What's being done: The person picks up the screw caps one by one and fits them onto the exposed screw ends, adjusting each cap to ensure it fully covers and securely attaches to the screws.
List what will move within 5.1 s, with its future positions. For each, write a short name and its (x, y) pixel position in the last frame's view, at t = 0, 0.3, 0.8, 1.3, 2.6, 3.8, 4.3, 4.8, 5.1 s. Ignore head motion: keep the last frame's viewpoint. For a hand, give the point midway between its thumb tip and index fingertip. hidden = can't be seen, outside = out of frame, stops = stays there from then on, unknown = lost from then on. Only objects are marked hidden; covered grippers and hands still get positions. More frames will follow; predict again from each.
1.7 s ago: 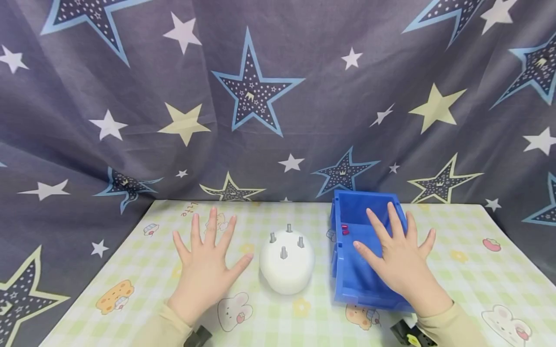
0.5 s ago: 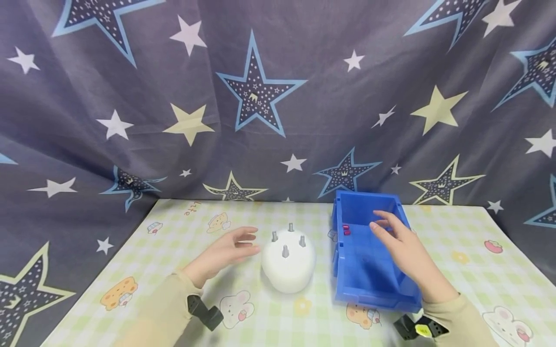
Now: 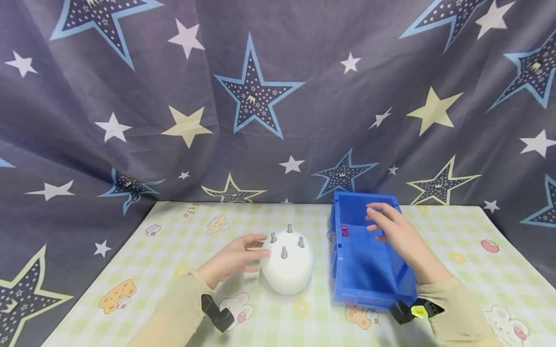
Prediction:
right hand: (358, 207) (356, 198) (347, 187) (341, 200) (342, 227) (335, 233) (334, 233) (336, 227) (336, 222)

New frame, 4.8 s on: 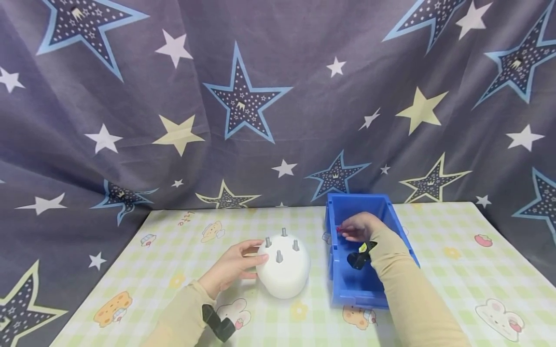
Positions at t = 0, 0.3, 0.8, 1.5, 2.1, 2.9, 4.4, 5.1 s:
small red screw cap: (340, 230) (340, 225) (340, 218) (338, 207) (322, 203) (301, 213) (296, 236) (295, 237)
right hand: (331, 228) (331, 223) (332, 217) (330, 206) (315, 198) (295, 213) (290, 237) (289, 239)

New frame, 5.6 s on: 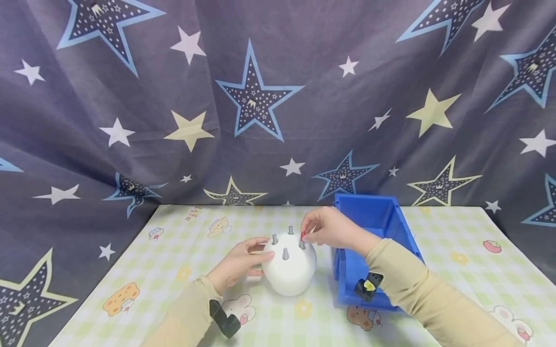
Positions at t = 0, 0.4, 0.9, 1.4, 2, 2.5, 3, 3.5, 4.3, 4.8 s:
right hand: (295, 238) (296, 238) (296, 239) (295, 242) (295, 243) (294, 242) (298, 230) (310, 215) (327, 203) (339, 200)

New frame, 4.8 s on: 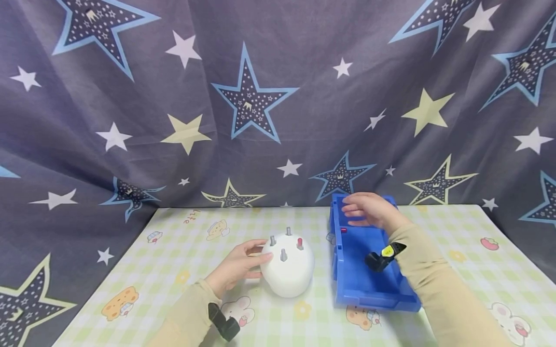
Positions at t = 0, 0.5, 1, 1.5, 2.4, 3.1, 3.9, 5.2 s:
right hand: (336, 200) (335, 211) (333, 227) (334, 234) (331, 239) (332, 241) (332, 239) (333, 232)

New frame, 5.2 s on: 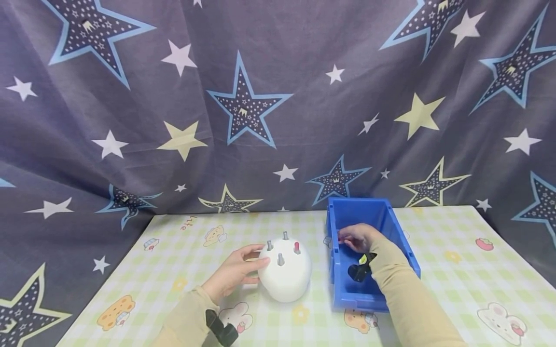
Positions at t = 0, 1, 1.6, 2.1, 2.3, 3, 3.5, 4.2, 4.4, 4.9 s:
small red screw cap: (341, 239) (340, 232) (339, 225) (338, 215) (338, 213) (328, 211) (310, 211) (293, 218) (291, 218) (288, 224)
right hand: (330, 235) (330, 228) (329, 222) (328, 214) (326, 212) (320, 207) (301, 209) (287, 215) (285, 215) (282, 223)

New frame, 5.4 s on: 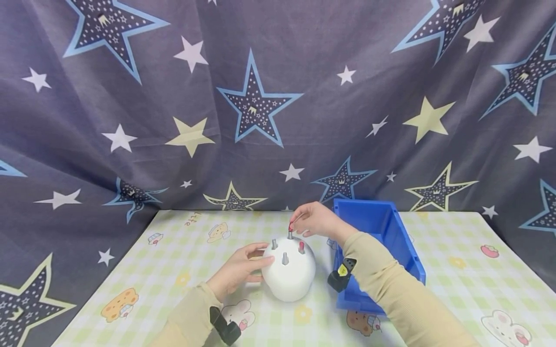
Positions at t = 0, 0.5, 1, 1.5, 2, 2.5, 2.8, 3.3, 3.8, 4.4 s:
right hand: (285, 226) (285, 228) (282, 229) (282, 229) (282, 232) (283, 233) (283, 237) (284, 237) (283, 238) (288, 225)

